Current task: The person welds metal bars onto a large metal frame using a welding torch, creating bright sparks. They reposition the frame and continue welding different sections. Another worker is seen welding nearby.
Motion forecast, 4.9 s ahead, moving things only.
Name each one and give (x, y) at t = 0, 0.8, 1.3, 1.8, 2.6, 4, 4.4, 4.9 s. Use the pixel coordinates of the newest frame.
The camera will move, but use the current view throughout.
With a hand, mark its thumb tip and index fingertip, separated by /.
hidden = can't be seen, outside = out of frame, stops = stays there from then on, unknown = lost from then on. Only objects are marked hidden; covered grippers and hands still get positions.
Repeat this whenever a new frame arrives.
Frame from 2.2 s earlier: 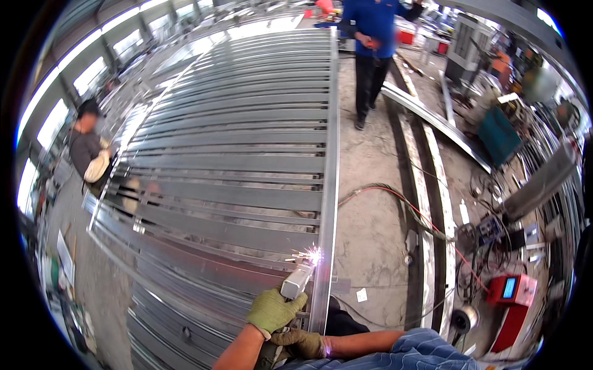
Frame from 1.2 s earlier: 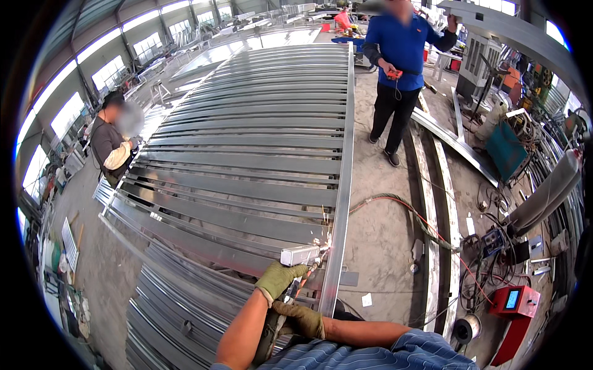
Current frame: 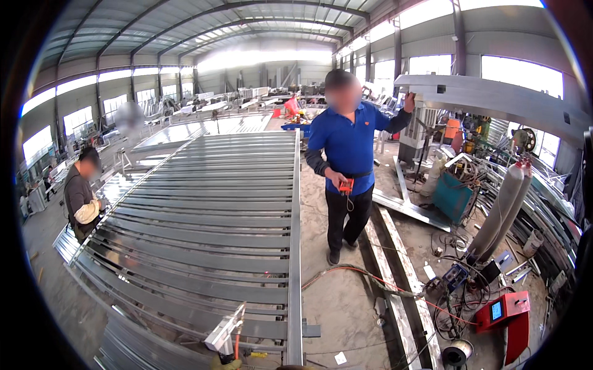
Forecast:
handheld laser welding torch: (224, 333) (212, 330) (211, 326) (213, 325) (225, 313) (237, 313) (234, 320) (241, 314)
left hand: (238, 363)/(228, 353) (229, 356)/(224, 353) (224, 352)/(220, 349) (225, 350)/(222, 348) (228, 347)/(224, 342) (243, 340)/(239, 336) (244, 345)/(240, 339) (244, 342)/(237, 333)
right hand: outside (326, 359)/(333, 349) (330, 356)/(335, 348) (332, 354)/(337, 345) (329, 347)/(335, 338) outside outside outside

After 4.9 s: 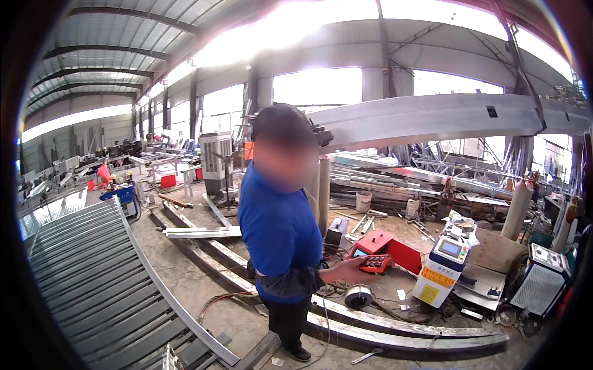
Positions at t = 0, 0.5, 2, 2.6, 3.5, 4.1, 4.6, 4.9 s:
handheld laser welding torch: (170, 360) hidden hidden outside outside outside outside (201, 342)
left hand: outside outside outside outside outside outside outside (234, 358)/(220, 362)
right hand: outside outside outside outside outside outside (333, 349)/(312, 350) (340, 333)/(320, 336)

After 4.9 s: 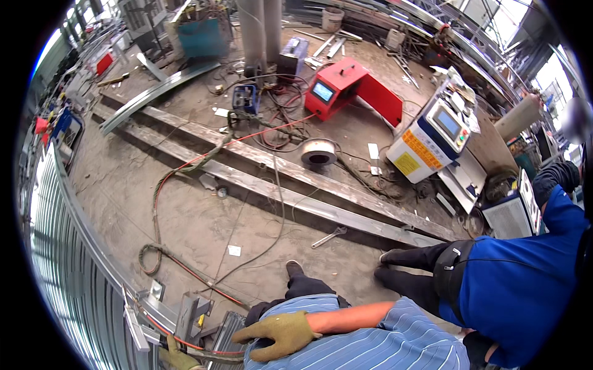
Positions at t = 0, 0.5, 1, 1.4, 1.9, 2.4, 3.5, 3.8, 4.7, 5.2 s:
handheld laser welding torch: (136, 329) (148, 278) (154, 274) (159, 267) (150, 273) (172, 285) (179, 278) (172, 286) (172, 288) (173, 281)
left hand: (169, 336)/(163, 334) (171, 290)/(168, 289) (178, 290)/(163, 286) (211, 320)/(185, 323) (192, 317)/(189, 320) (187, 307)/(186, 312) (201, 317)/(180, 319) (200, 316)/(181, 318) (196, 313)/(176, 317) (197, 318)/(179, 321)
right hand: (256, 355)/(236, 338) (272, 326)/(257, 302) (239, 332)/(230, 312) (196, 308)/(198, 285) (170, 292)/(183, 287) (185, 301)/(196, 294) (190, 297)/(195, 293) (189, 299)/(191, 287) (207, 308)/(197, 292) (209, 311)/(200, 297)

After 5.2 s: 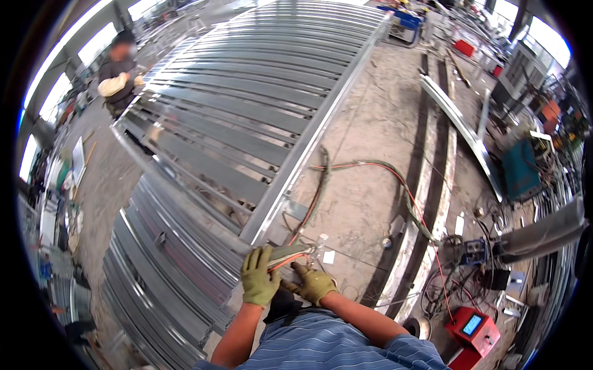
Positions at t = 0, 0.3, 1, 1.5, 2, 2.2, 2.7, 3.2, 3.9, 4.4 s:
handheld laser welding torch: (316, 248) (323, 246) (325, 249) (332, 257) (330, 262) (331, 255) hidden hidden hidden hidden
left hand: (275, 270)/(268, 248) (270, 272)/(263, 249) (289, 257)/(288, 238) (300, 255)/(303, 237) (311, 265)/(311, 249) (316, 271)/(313, 260) (357, 254)/(350, 245) (378, 163)/(370, 158) (387, 79)/(382, 82) (407, 43)/(404, 43)
right hand: (284, 284)/(296, 264) (281, 284)/(290, 265) (327, 299)/(337, 297) (331, 347)/(328, 347) (344, 353)/(335, 351) (347, 353)/(340, 352) (392, 323)/(388, 329) (430, 213)/(427, 218) (422, 79)/(419, 81) (417, 51)/(413, 58)

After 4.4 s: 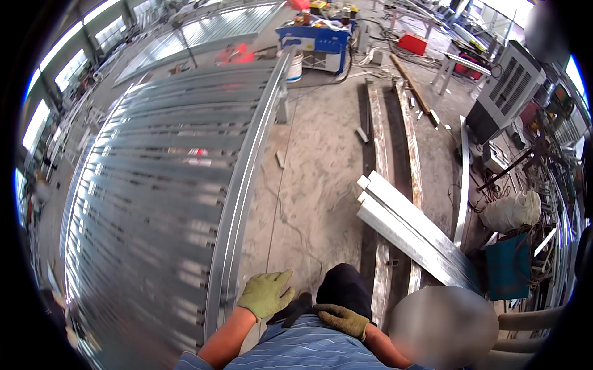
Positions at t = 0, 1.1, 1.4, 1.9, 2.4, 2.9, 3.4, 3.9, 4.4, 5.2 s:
short square metal tube piece: hidden hidden hidden (240, 120) (240, 120) (240, 120) (242, 97) (247, 63) (298, 63) (318, 137)
left hand: (293, 291)/(288, 272) (326, 65)/(324, 65) (327, 52)/(325, 55) (296, 39)/(292, 44) (265, 44)/(258, 50) (249, 71)/(240, 74) (245, 72)/(237, 75) (259, 45)/(251, 50) (312, 44)/(311, 52) (336, 113)/(334, 127)
right hand: (320, 314)/(315, 308) (374, 136)/(376, 142) (357, 106)/(360, 112) (336, 58)/(338, 57) (265, 59)/(263, 62) (245, 116)/(245, 119) (266, 117)/(265, 120) (253, 62)/(247, 67) (303, 61)/(303, 67) (327, 134)/(325, 144)

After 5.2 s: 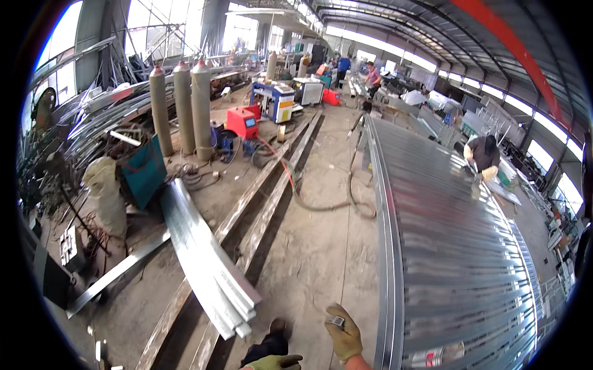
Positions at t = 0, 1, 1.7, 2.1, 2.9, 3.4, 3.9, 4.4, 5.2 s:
handheld laser welding torch: (353, 130) (353, 130) (353, 130) (353, 130) (353, 130) (351, 129) (349, 127) (385, 107) (364, 105)
short square metal tube piece: (337, 322) (348, 155) (350, 131) (353, 124) (352, 121) (348, 115) (345, 111) (355, 115) (352, 116)
left hand: (302, 368)/(302, 360) (322, 169)/(318, 167) (339, 117)/(337, 117) (335, 110)/(333, 111) (363, 107)/(367, 109) (351, 126)/(353, 131) (356, 123)/(356, 128) (371, 104)/(376, 106) (372, 106)/(372, 109)
right hand: (327, 326)/(331, 311) (343, 154)/(343, 153) (347, 128)/(347, 131) (350, 122)/(350, 124) (350, 121)/(350, 123) (349, 114)/(348, 117) (348, 112)/(347, 115) (353, 116)/(353, 117) (351, 118)/(351, 120)

